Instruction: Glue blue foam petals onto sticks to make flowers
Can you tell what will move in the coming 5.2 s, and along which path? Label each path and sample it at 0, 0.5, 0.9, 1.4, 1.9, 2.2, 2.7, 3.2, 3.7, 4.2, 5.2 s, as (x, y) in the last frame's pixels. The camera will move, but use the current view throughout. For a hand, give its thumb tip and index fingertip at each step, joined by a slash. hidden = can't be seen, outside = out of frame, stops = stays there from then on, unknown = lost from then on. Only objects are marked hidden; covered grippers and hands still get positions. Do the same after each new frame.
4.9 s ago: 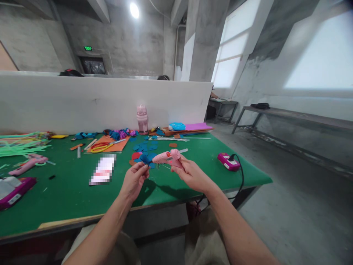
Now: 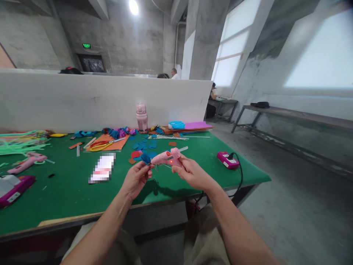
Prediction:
pink hot glue gun: hidden (171, 156) (173, 154) (172, 154) (172, 155) (176, 152) (193, 155) (195, 158) stops

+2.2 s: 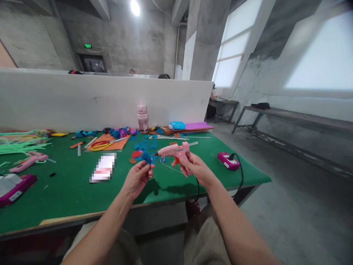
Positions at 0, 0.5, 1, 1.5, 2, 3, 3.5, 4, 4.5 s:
pink hot glue gun: (178, 152) (194, 155) (196, 158) stops
right hand: (180, 158)/(176, 156) (194, 162)/(195, 162) (194, 157)/(197, 156) (152, 170)/(154, 162) (155, 169)/(156, 161) (162, 160)/(162, 161) (155, 168)/(154, 167) (157, 167)/(156, 167) (154, 172)/(151, 169)

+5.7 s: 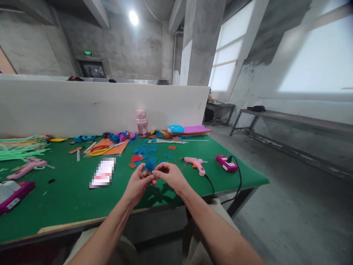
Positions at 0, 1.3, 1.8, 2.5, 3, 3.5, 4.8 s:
blue foam flower on a stick: (149, 166) (158, 168) (158, 168) (157, 170) stops
left hand: (156, 175)/(151, 167) (152, 170)/(152, 171) (155, 173)/(153, 174) (154, 172)/(152, 172) (151, 170)/(150, 173) stops
right hand: (153, 173)/(155, 172) (161, 169)/(156, 165) stops

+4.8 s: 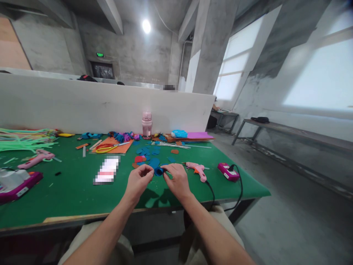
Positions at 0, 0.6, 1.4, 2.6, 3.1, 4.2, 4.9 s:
blue foam flower on a stick: (158, 172) (158, 171) (161, 168) (162, 163) (156, 164) (161, 168) (162, 168)
left hand: (154, 171)/(154, 173) (153, 172)/(153, 174) (153, 167)/(151, 171) (161, 172)/(158, 171) (157, 171)/(154, 169) (161, 175)/(162, 175) (162, 175)/(161, 176)

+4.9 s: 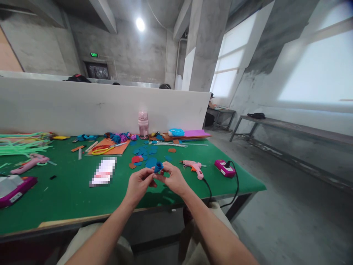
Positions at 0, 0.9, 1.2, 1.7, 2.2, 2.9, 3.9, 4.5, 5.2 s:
blue foam flower on a stick: (158, 168) (157, 168) (159, 168) (158, 169) (163, 162) (165, 161) (143, 162) (147, 149) (134, 145)
left hand: (157, 174)/(157, 175) (154, 174)/(154, 172) (153, 174)/(154, 173) (154, 175)/(155, 174) (154, 172)/(153, 170) (150, 168)/(149, 171) (143, 157)/(143, 159) (150, 159)/(150, 162) (137, 153)/(135, 154)
right hand: (155, 175)/(152, 170) (157, 172)/(154, 171) (159, 171)/(156, 169) (159, 172)/(156, 169) (159, 168)/(161, 168) (162, 160)/(161, 165) (142, 166)/(140, 169) (149, 154)/(148, 155) (172, 143)/(170, 145)

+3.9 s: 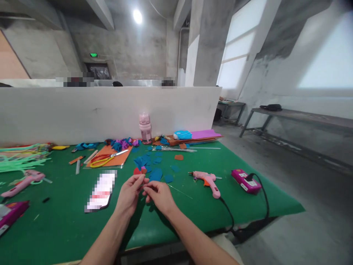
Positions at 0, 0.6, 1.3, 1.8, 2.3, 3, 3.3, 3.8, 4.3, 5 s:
blue foam flower on a stick: (145, 181) (149, 165) (132, 163) (138, 167) (136, 169) (146, 173) (145, 173) (134, 169) (129, 169) (129, 169)
left hand: (144, 176)/(145, 178) (152, 179)/(153, 181) (136, 173)/(134, 174) (142, 174)/(141, 173) (143, 174)/(144, 171) (154, 181)/(153, 180) (149, 182)/(148, 180) (145, 176)/(144, 176) (141, 174)/(140, 174) (142, 174)/(140, 173)
right hand: (144, 187)/(141, 189) (151, 174)/(150, 172) (179, 156)/(176, 157) (155, 181)/(156, 179) (156, 172)/(156, 169) (160, 179)/(160, 180) (166, 173)/(168, 176) (158, 182)/(157, 184) (152, 184)/(152, 186) (152, 239)/(145, 222)

